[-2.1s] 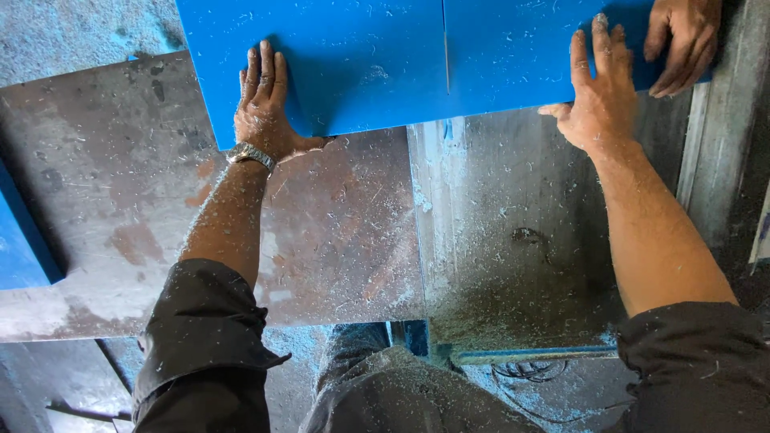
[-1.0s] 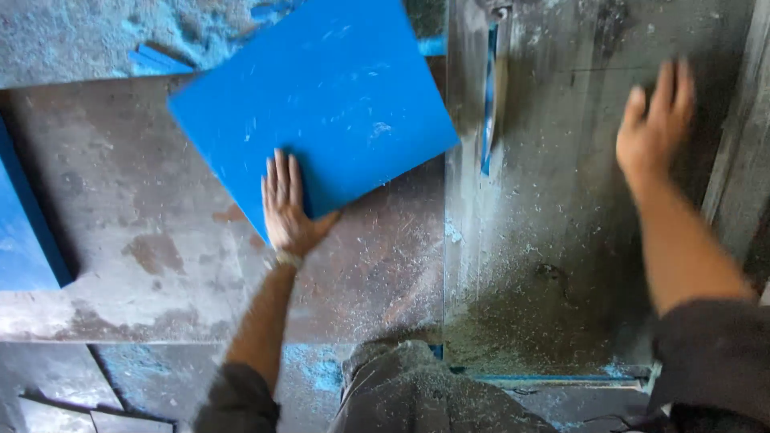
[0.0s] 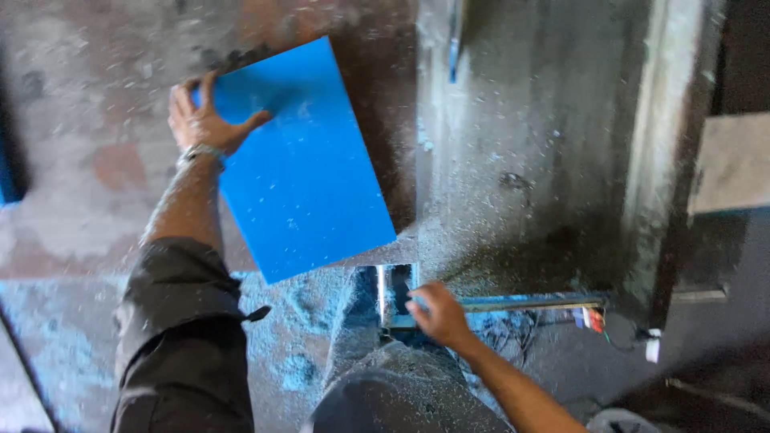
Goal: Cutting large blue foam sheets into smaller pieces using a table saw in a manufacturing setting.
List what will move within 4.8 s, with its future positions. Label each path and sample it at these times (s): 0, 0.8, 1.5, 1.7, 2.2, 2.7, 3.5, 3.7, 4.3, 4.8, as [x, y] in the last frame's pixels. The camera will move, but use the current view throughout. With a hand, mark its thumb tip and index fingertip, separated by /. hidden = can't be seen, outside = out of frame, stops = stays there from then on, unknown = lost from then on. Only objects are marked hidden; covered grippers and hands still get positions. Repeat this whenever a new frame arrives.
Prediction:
small blue foam sheet: [301, 162] [446, 224] [552, 174] [557, 163] [584, 155] [576, 154] [580, 135] [581, 129] [583, 116] [584, 102]
left hand: [267, 122]/[212, 75] [377, 240]/[332, 236] [493, 220]/[444, 217] [499, 209]/[449, 205] [519, 208]/[463, 199] [569, 224]/[584, 172] [568, 209]/[585, 155] [569, 211]/[587, 148] [566, 191]/[588, 135] [568, 179]/[590, 120]
right hand: [412, 305]/[415, 295] [481, 322]/[512, 302] [604, 252]/[648, 244] [607, 247]/[645, 242] [572, 232]/[591, 194] [573, 233]/[595, 170] [573, 218]/[598, 156] [572, 215]/[598, 150] [573, 203]/[601, 137] [575, 189]/[602, 123]

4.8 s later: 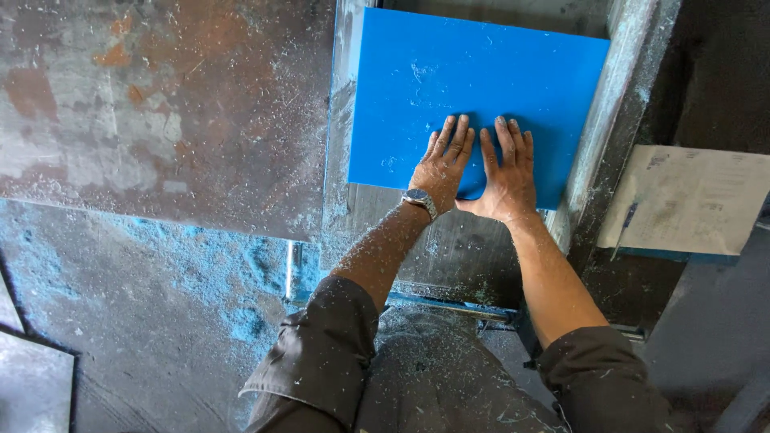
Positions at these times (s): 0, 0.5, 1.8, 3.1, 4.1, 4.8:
small blue foam sheet: [473, 106] [486, 89] [504, 3] outside outside outside
left hand: [451, 189]/[472, 127] [462, 173]/[480, 110] [476, 105]/[498, 28] [491, 29]/outside [431, 245]/[431, 222] [161, 403]/[163, 379]
right hand: [456, 201]/[486, 133] [465, 184]/[497, 114] [481, 116]/[517, 28] [495, 40]/outside outside [279, 321]/[289, 310]

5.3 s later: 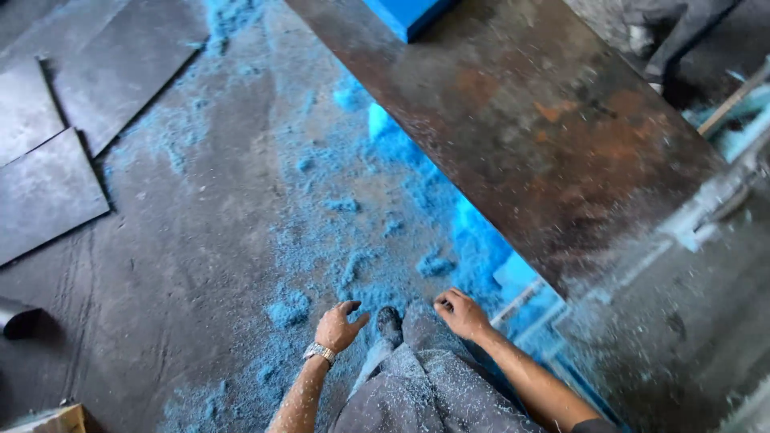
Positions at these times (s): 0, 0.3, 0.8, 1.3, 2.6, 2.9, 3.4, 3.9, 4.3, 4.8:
small blue foam sheet: outside outside outside outside outside outside outside [162, 150] [117, 350] outside
left hand: [367, 317]/[358, 304] [369, 249]/[360, 242] [331, 111]/[325, 115] [293, 15]/[295, 28] outside/[275, 22] outside/[259, 21] [224, 21]/[241, 41] [158, 241]/[171, 237] outside/[198, 430] outside
right hand: [437, 305]/[440, 301] [415, 238]/[419, 238] [382, 97]/[387, 97] [345, 6]/[350, 10] outside outside outside [119, 30]/[148, 59] outside/[35, 284] outside

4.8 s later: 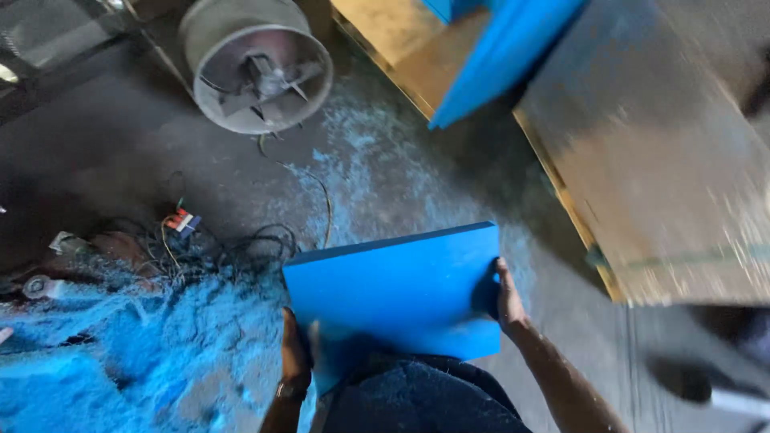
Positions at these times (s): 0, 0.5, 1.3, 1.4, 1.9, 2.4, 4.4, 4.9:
small blue foam sheet: [395, 301] [340, 24] outside outside outside outside hidden hidden
left hand: [288, 313]/[307, 300] [261, 58]/[277, 70] outside outside outside outside [488, 92]/[486, 88] [491, 228]/[488, 235]
right hand: [505, 264]/[487, 269] [432, 53]/[430, 71] outside outside outside outside [392, 60]/[391, 59] [396, 227]/[395, 223]

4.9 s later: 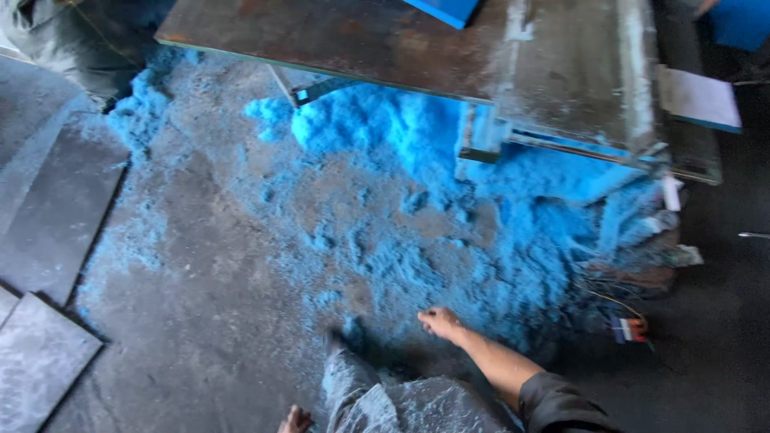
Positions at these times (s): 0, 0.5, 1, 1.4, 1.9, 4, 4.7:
long blue foam sheet: [443, 10] [443, 10] [443, 10] [443, 10] [443, 10] outside outside
rusty metal sliding table: [331, 36] [331, 36] [331, 36] [331, 36] outside outside outside
left hand: [294, 399]/[295, 389] [216, 191]/[213, 193] [259, 8]/[263, 19] outside outside outside outside
right hand: [418, 316]/[422, 323] [339, 160]/[346, 170] [345, 47]/[349, 60] outside [344, 16]/[344, 28] outside outside

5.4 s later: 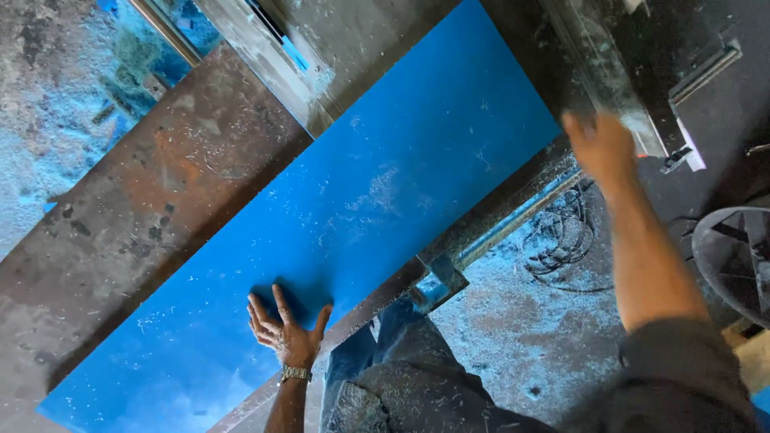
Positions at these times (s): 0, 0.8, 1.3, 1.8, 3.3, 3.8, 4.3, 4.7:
long blue foam sheet: [313, 235] [327, 233] [344, 225] [348, 221] [354, 199] [323, 204] [326, 207] [325, 197]
left hand: [329, 307]/[273, 287] [183, 370]/[143, 393] [158, 376]/[155, 405] [149, 356]/[147, 385] [180, 320]/[134, 353] [344, 267]/[281, 235] [334, 276]/[270, 241] [345, 272]/[281, 234]
right hand: [562, 117]/[583, 124] [557, 205]/[563, 214] [526, 154]/[548, 151] [535, 133]/[559, 135] [524, 116]/[563, 118] [488, 156]/[485, 88] [478, 159]/[472, 97] [487, 151]/[484, 90]

